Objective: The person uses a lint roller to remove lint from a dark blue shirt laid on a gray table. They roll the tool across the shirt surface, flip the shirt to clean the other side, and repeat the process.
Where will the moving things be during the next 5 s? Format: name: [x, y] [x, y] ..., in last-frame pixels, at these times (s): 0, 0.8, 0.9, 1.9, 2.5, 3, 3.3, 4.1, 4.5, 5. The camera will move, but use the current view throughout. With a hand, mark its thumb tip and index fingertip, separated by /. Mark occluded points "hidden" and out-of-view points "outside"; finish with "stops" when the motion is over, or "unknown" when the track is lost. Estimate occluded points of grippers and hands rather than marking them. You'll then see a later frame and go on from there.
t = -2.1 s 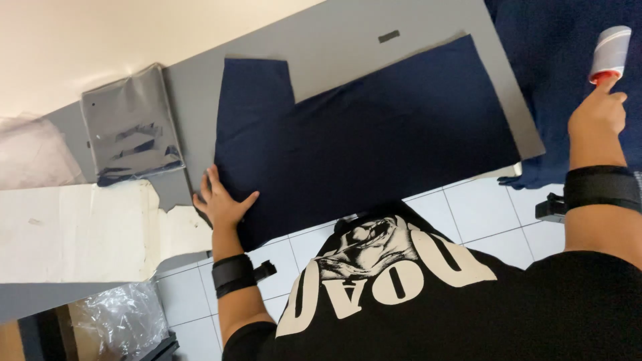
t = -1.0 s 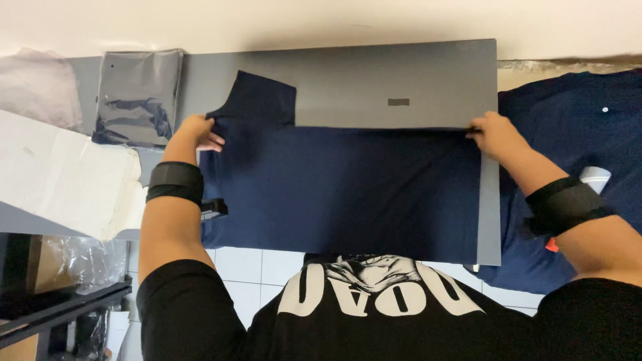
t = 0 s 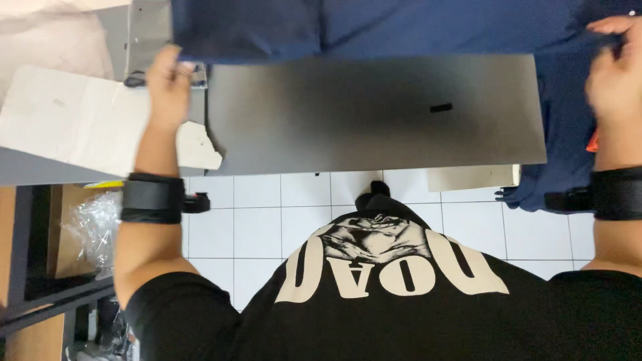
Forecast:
dark blue T-shirt: [376, 25] [381, 81] [381, 83] [375, 95] [369, 71] [354, 64] [344, 71] [365, 74] [381, 92] [367, 84]
left hand: [188, 64]/[184, 52] [292, 124]/[276, 111] [288, 118]/[278, 111] [272, 152]/[265, 140] [275, 130]/[263, 109] [295, 131]/[271, 111] [295, 127]/[271, 108] [295, 134]/[273, 112] [285, 122]/[271, 115] [257, 2]/outside
right hand: [619, 56]/[607, 47] [496, 138]/[490, 115] [495, 140]/[491, 116] [502, 145]/[495, 127] [442, 66]/[436, 55] [303, 5]/outside [279, 9]/[275, 15] [436, 34]/[434, 8] [470, 38]/[471, 10] [446, 36]/[447, 9]

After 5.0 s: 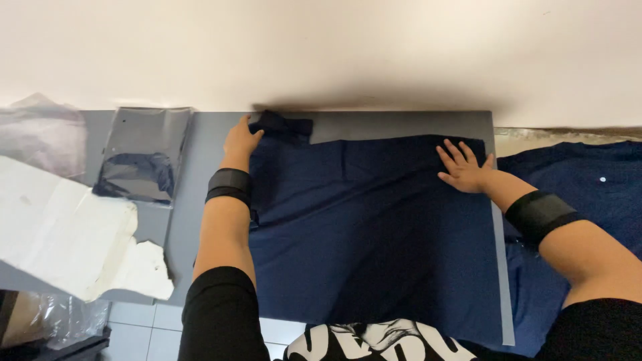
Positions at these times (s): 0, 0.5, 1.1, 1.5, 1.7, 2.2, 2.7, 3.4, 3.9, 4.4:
dark blue T-shirt: [366, 231] [355, 218] [354, 234] [339, 238] [341, 247] [364, 307] stops
lint roller with red handle: [550, 307] [550, 307] [550, 307] [550, 307] [550, 307] [583, 320] [563, 336] [406, 331] [398, 332] [427, 332]
left hand: [261, 132]/[246, 115] [233, 113]/[218, 102] [251, 177]/[234, 144] [238, 251]/[221, 203] [231, 286]/[214, 235] [235, 322]/[220, 265] outside/[233, 319] [259, 344]/[241, 302] stops
right hand: [439, 175]/[439, 150] [426, 182]/[427, 154] [428, 182]/[428, 156] [434, 334]/[428, 296] [434, 356]/[430, 320] [556, 334]/[574, 339] outside/[567, 359] [407, 354]/[408, 354] [401, 357]/[405, 357] [431, 355]/[436, 356]

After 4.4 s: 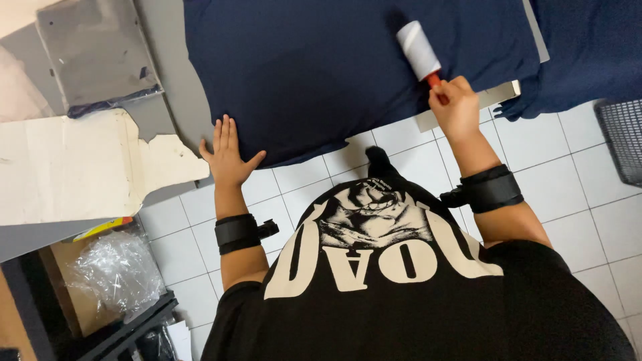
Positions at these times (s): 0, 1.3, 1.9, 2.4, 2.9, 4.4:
lint roller with red handle: [426, 65] [444, 53] [451, 47] [499, 34] [349, 79] [317, 62]
left hand: [266, 154]/[231, 120] [265, 154]/[232, 121] [264, 153]/[232, 120] [263, 157]/[229, 118] [260, 152]/[222, 113] [245, 143]/[207, 108]
right hand: [436, 91]/[441, 88] [447, 81]/[450, 83] [449, 77]/[455, 76] [496, 63]/[502, 59] [364, 101]/[365, 88] [326, 87]/[328, 84]

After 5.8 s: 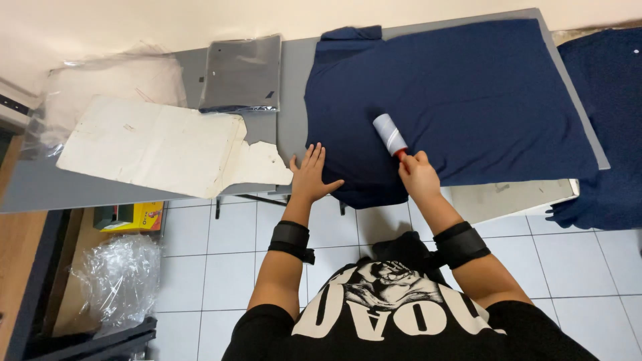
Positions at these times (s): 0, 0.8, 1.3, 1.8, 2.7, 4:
lint roller with red handle: [395, 143] [372, 150] [392, 141] [370, 151] [373, 155] [437, 134]
right hand: [402, 163]/[404, 158] [381, 167]/[383, 163] [397, 159]/[401, 157] [376, 170]/[378, 167] [381, 174]/[381, 168] [440, 155]/[446, 145]

